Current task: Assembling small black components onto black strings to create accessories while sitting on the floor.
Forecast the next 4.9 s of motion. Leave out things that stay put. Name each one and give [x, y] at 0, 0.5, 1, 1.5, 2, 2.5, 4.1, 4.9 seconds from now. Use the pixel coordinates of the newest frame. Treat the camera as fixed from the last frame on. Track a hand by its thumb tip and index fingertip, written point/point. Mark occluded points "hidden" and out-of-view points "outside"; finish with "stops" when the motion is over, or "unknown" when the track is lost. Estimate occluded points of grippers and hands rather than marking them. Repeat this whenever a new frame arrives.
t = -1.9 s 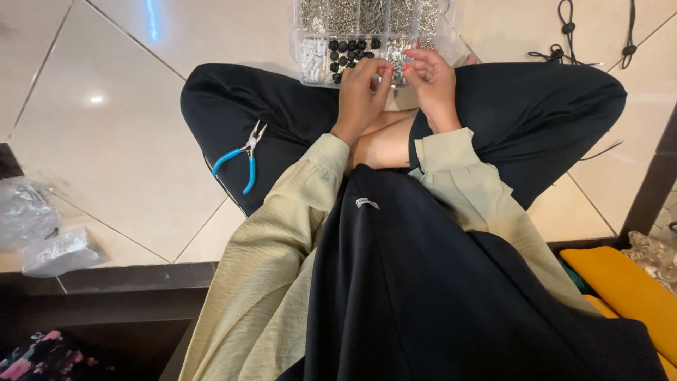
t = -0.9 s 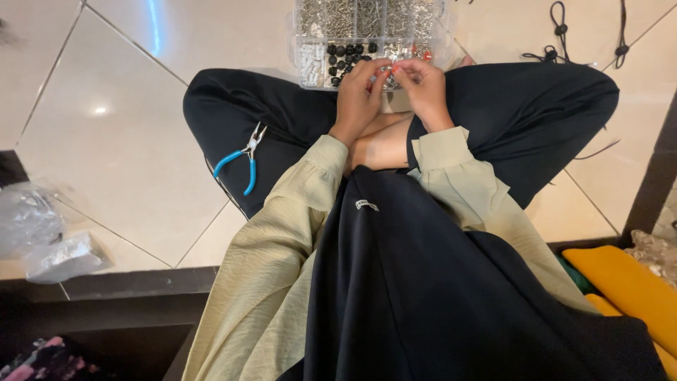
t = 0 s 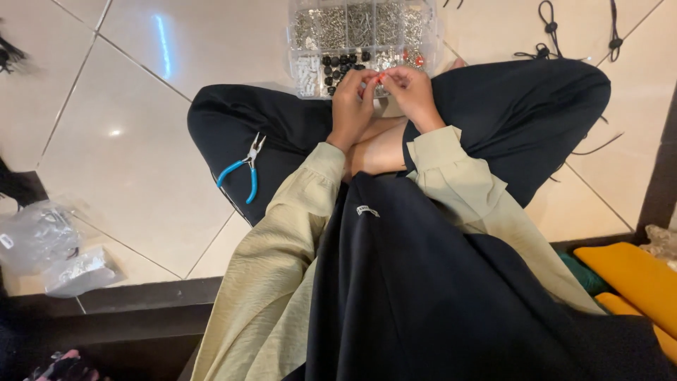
left hand: [375, 79]/[378, 74] [373, 80]/[375, 74] [373, 78]/[376, 72] [371, 76]/[375, 72] [371, 77]/[375, 74] [372, 80]/[375, 74] [373, 71]/[377, 68] [340, 115]/[343, 110]
right hand: [381, 75]/[379, 74] [381, 75]/[378, 74] [394, 62]/[390, 63] outside outside outside outside [404, 79]/[399, 76]

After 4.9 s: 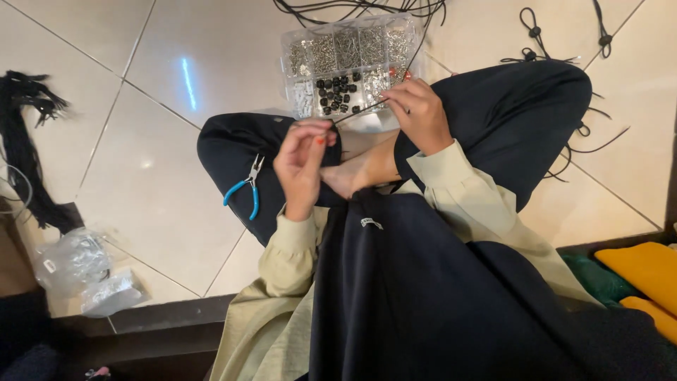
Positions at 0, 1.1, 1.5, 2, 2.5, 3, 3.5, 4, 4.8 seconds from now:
small silver cord end cap: hidden hidden hidden [389, 231] [390, 225] [391, 226] [392, 231] [326, 209] [300, 189]
single black cord: [365, 110] [267, 181] [195, 241] [289, 205] [326, 180] [327, 180] [336, 178] [347, 209] [313, 183]
left hand: [321, 136]/[324, 131] [24, 353]/[2, 339] [99, 330]/[92, 308] [384, 228]/[385, 227] [380, 222]/[383, 224] [382, 224]/[385, 223] [389, 230]/[388, 230] [322, 214]/[327, 206] [191, 175]/[191, 170]
right hand: [386, 98]/[380, 96] [457, 51]/[459, 47] [413, 82]/[411, 75] [375, 194]/[366, 184] [383, 202]/[381, 194] [385, 191]/[382, 191] [391, 185]/[392, 181] [361, 224]/[356, 234] [444, 211]/[433, 214]

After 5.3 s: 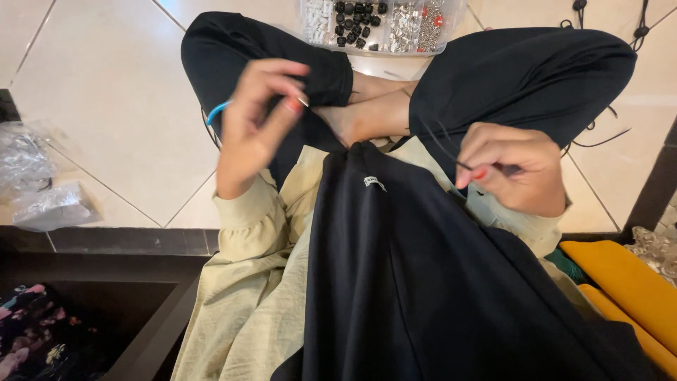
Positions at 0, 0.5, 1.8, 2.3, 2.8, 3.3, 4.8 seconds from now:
small silver cord end cap: [303, 102] [427, 199] hidden hidden hidden hidden hidden
single black cord: [444, 148] [443, 145] outside outside stops
left hand: [299, 101]/[303, 102] [425, 197]/[432, 199] outside outside outside [66, 53]/[73, 40] [260, 27]/[264, 26]
right hand: [473, 172]/[461, 177] [495, 157]/[471, 163] [552, 17]/[538, 22] [547, 19]/[531, 23] [537, 23]/[523, 27] [530, 22]/[516, 28] [511, 21]/[497, 27]

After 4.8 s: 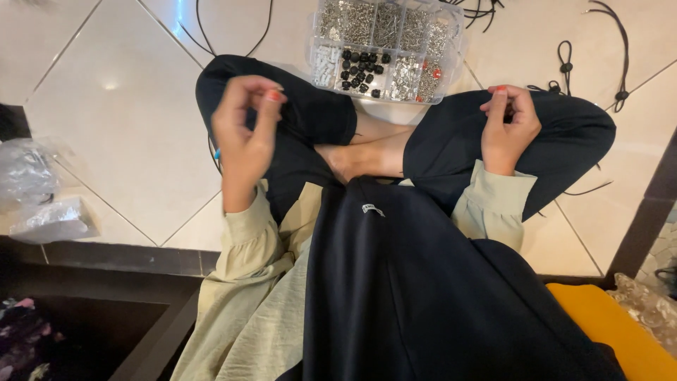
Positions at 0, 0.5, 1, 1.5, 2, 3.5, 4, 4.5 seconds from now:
left hand: [274, 89]/[278, 88] [387, 171]/[388, 173] [380, 162]/[380, 169] [379, 163]/[379, 170] [376, 163]/[379, 170] [380, 165]/[380, 171] [374, 164]/[379, 172] [380, 156]/[372, 165]
right hand: [503, 88]/[490, 90] [417, 113]/[413, 110] [476, 3]/outside [462, 18]/[453, 9] outside outside [499, 8]/[496, 11] outside

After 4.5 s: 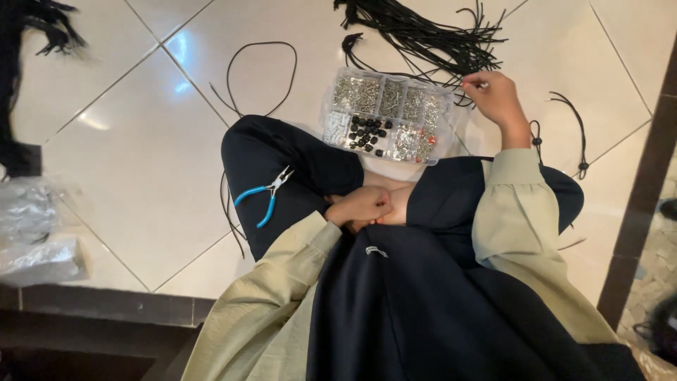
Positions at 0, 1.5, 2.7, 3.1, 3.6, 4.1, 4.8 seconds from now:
small knotted bunch of black cords: [404, 72] [398, 62] [414, 84] [411, 87] [411, 81] [416, 81] [427, 79]
left hand: [387, 208]/[380, 215] [389, 197]/[381, 212] [370, 165]/[373, 163] [387, 165]/[393, 166] [386, 166]/[393, 167] [388, 163]/[394, 166] [404, 135]/[406, 144]
right hand: [461, 83]/[460, 80] [392, 66]/[393, 64] [427, 89]/[428, 84] [428, 87]/[427, 85] [421, 80]/[430, 78] [436, 72]/[442, 78] [426, 77]/[439, 89]

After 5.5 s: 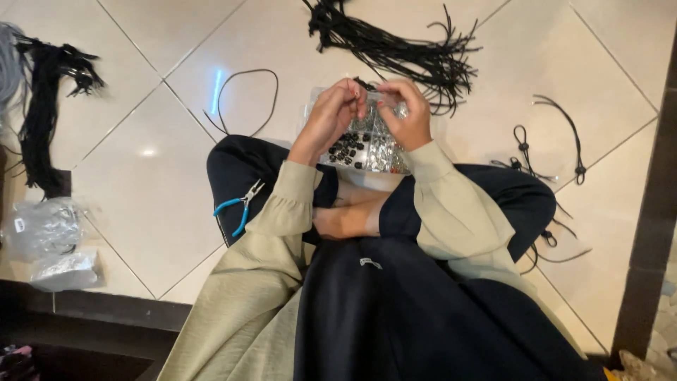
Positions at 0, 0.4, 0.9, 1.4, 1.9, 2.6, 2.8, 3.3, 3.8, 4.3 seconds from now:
small silver cord end cap: hidden hidden hidden hidden hidden [354, 233] [358, 231] [346, 211] stops
single black cord: hidden hidden [365, 98] [299, 146] [194, 286] [342, 195] [320, 178] [358, 199] [373, 205] [352, 206]
small knotted bunch of black cords: [366, 86] [381, 87] [380, 88] [396, 88] [394, 86] [404, 117] stops
left hand: [354, 93]/[355, 98] [372, 106]/[379, 108] [351, 118]/[349, 120] [150, 275]/[153, 274] outside/[90, 355] [354, 230]/[359, 227] [353, 225]/[356, 227] [337, 214]/[340, 206] stops
right hand: [379, 104]/[375, 88] [367, 101]/[371, 100] [380, 91]/[376, 85] [386, 87]/[386, 85] [402, 69]/[400, 66] [347, 200]/[343, 191] [351, 189]/[348, 184] [359, 199]/[358, 192] [353, 206]/[349, 198] [353, 207]/[349, 200]

